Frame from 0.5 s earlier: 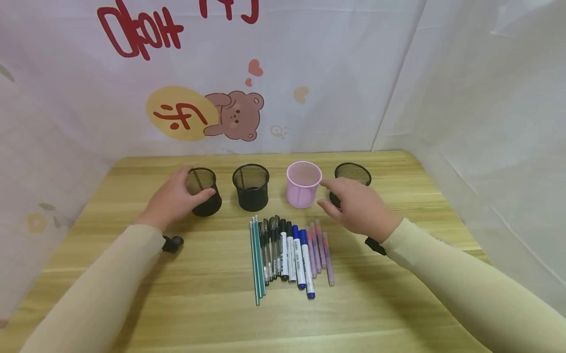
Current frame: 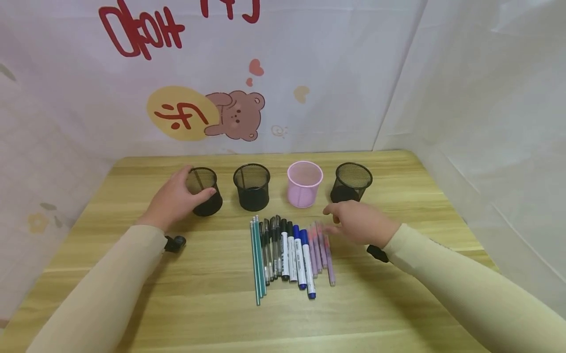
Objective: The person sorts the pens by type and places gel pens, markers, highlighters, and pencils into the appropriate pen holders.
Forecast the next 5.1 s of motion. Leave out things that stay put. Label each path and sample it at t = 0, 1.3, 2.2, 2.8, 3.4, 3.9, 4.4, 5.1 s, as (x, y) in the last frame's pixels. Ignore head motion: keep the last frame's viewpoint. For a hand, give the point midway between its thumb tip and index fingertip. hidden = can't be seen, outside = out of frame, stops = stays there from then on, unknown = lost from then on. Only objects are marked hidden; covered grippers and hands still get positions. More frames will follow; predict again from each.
purple highlighter with pink cap: (329, 260) (333, 262) (341, 250) (329, 222) (303, 200) (275, 177) (252, 162) (228, 169)
right hand: (326, 224) (329, 246) (335, 231) (325, 205) (309, 182) (287, 162) (263, 150) (238, 156)

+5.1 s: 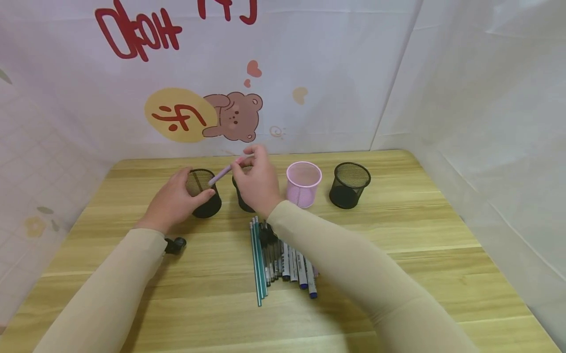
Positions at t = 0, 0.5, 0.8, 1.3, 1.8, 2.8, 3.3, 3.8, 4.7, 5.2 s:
purple highlighter with pink cap: (227, 170) (223, 173) (222, 175) (220, 177) (218, 180) (206, 189) stops
right hand: (237, 157) (232, 162) (230, 165) (229, 166) (227, 171) (235, 178) (263, 193) (304, 201) (319, 227) (318, 228)

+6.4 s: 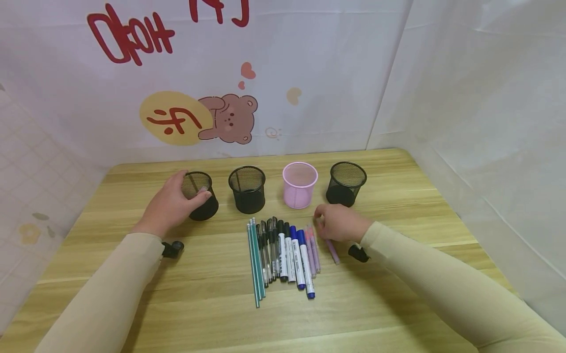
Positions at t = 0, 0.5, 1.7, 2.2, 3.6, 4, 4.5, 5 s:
purple highlighter with pink cap: (329, 241) (327, 236) (311, 214) (296, 200) (254, 175) (242, 170) (224, 172) (221, 176)
right hand: (320, 226) (319, 218) (310, 191) (300, 181) (267, 161) (256, 158) (238, 160) (234, 164)

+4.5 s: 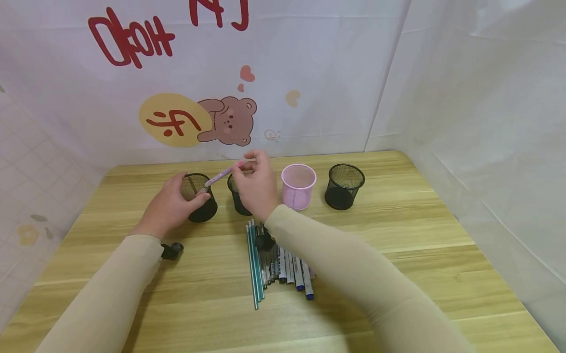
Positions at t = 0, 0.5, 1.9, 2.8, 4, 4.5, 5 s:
purple highlighter with pink cap: (224, 174) (220, 177) (217, 181) (192, 197) stops
right hand: (237, 161) (233, 166) (225, 175) (231, 174) (286, 204) (307, 223) (307, 235)

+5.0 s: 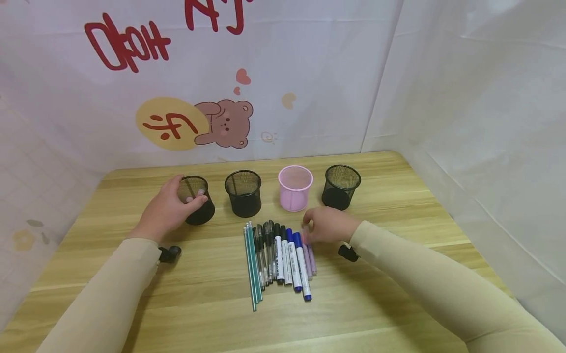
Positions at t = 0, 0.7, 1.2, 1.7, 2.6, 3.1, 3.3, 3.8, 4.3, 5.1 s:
purple highlighter with pink cap: (311, 253) (312, 252) (318, 248) (321, 246) (318, 239) (314, 230) (311, 226) (305, 215) (294, 205) (277, 191)
right hand: (305, 236) (307, 236) (311, 232) (311, 230) (310, 222) (306, 214) (304, 211) (303, 202) (297, 189) (284, 177)

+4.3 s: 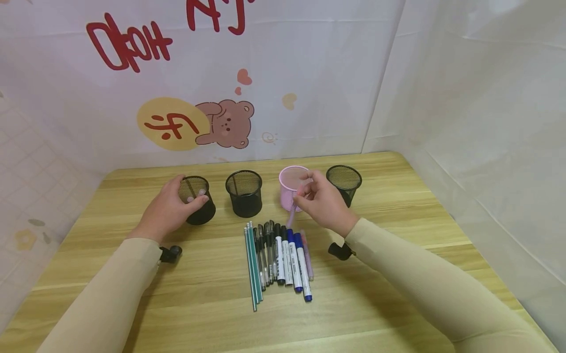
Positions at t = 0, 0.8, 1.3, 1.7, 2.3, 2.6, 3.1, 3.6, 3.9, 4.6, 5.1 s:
purple highlighter with pink cap: (294, 205) (278, 191) (266, 185) (253, 181) (234, 176) (222, 179) (219, 180) (217, 181) (215, 182) (192, 194) (192, 194)
right hand: (298, 189) (285, 177) (277, 170) (267, 168) (244, 164) (234, 165) (231, 167) (227, 172) (223, 173) (224, 176) (258, 190)

